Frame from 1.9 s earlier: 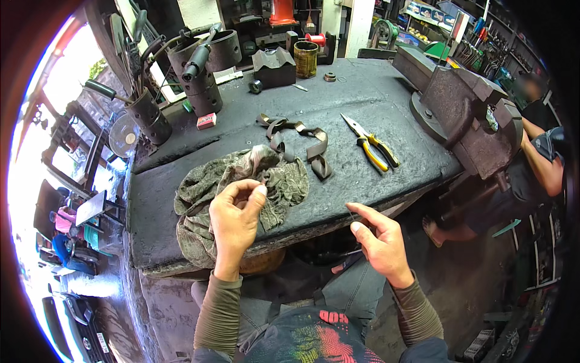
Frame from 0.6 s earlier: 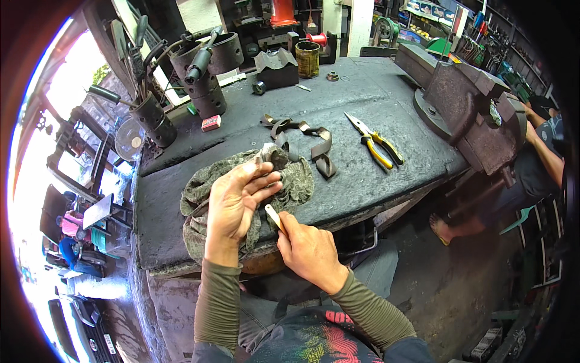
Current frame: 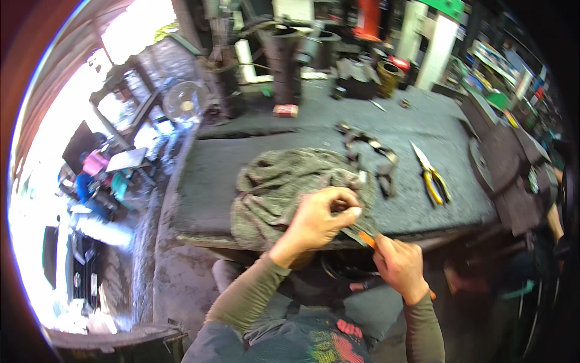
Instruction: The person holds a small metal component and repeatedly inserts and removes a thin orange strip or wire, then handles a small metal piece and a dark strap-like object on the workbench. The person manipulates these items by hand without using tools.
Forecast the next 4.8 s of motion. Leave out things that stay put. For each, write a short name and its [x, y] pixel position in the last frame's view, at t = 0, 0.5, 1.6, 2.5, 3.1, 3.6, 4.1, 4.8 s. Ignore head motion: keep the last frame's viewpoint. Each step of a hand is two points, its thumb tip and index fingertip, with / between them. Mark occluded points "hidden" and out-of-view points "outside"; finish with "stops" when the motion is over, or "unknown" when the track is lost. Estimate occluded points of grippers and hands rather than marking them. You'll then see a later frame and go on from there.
thin orange hacksaw blade: [368, 240] [377, 251] [380, 254] [375, 240] [373, 237] [374, 235] [374, 232] [377, 237]
small metal component: [361, 180] [362, 233] [374, 229] stops
left hand: [358, 212]/[354, 208] [357, 239]/[357, 228] [366, 234]/[370, 224] stops
right hand: [377, 250]/[378, 245] [375, 261]/[382, 240] [376, 263]/[381, 242] [372, 252]/[378, 237] stops

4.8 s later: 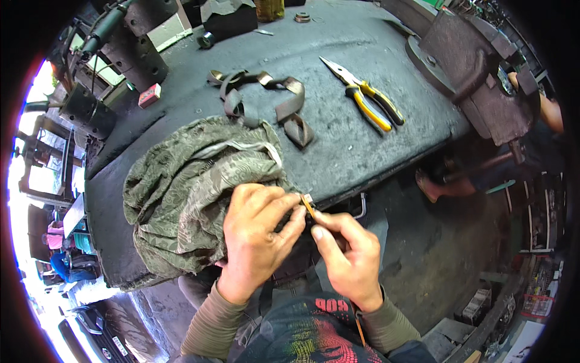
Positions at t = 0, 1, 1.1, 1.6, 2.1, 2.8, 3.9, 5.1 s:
thin orange hacksaw blade: [310, 209] [314, 207] [307, 195] [308, 194] [311, 191] [313, 197] [316, 205] hidden
left hand: [297, 209]/[296, 198] [302, 209]/[298, 196] [302, 208]/[297, 195] [301, 207]/[299, 195] [304, 206]/[299, 194] [306, 208]/[302, 196] [305, 205]/[304, 192] [317, 198]/[308, 196]
right hand: [314, 226]/[313, 211] [316, 221]/[313, 206] [315, 222]/[311, 207] [315, 218]/[312, 203] [319, 216]/[316, 202] [319, 220]/[317, 206] [320, 220]/[318, 207] [329, 209]/[325, 194]

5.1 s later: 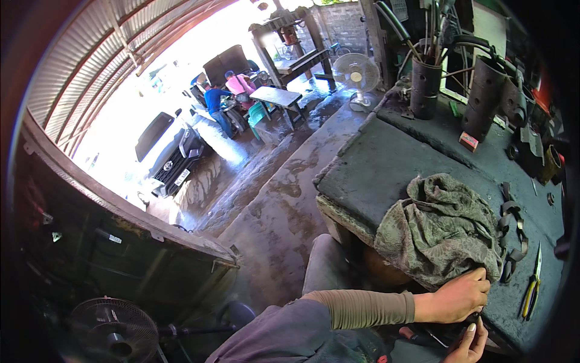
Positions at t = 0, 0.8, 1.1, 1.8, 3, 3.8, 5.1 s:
left hand: [476, 313]/[475, 307] [468, 308]/[475, 304] stops
right hand: [471, 325]/[475, 316] [457, 328]/[466, 323] [453, 325]/[461, 319] [459, 322]/[464, 317] [468, 322]/[472, 318] stops

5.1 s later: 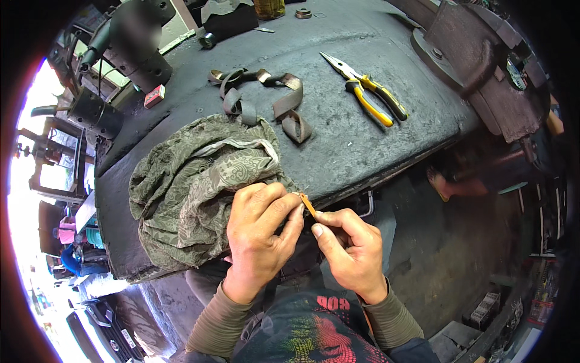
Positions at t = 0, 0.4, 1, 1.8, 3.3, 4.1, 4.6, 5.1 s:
thin orange hacksaw blade: [310, 207] [304, 198] [303, 195] [304, 197] [333, 250] [327, 260] [311, 207] [303, 199]
right hand: [315, 224]/[317, 214] [311, 224]/[313, 213] [309, 218]/[310, 208] [311, 219]/[311, 209] [322, 211]/[321, 214] [314, 210]/[314, 215] stops

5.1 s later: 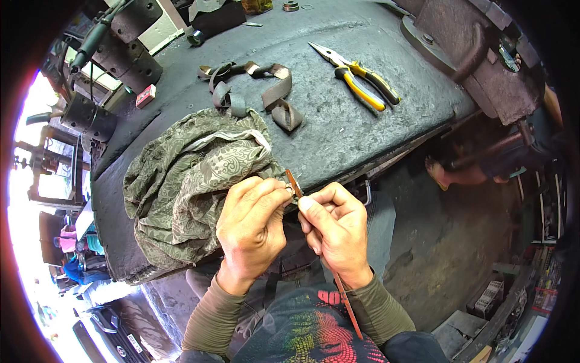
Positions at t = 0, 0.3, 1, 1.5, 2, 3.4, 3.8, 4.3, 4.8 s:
thin orange hacksaw blade: [296, 189] [295, 190] [296, 189] [293, 183] [299, 193] [294, 185] [300, 196] [299, 204] [290, 191]
right hand: [306, 201]/[309, 209] [305, 201]/[307, 208] [305, 200]/[305, 208] [302, 194]/[303, 202] [307, 203]/[309, 210] [305, 198]/[306, 206] [302, 201]/[307, 210] [301, 220]/[305, 209] [296, 207]/[296, 200]

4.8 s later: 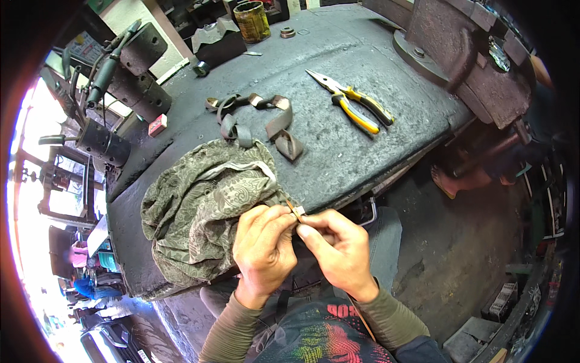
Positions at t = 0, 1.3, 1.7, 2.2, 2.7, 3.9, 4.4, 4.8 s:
thin orange hacksaw blade: [295, 213] [298, 215] [295, 209] [298, 212] [301, 211] [311, 221] [304, 211] [303, 211]

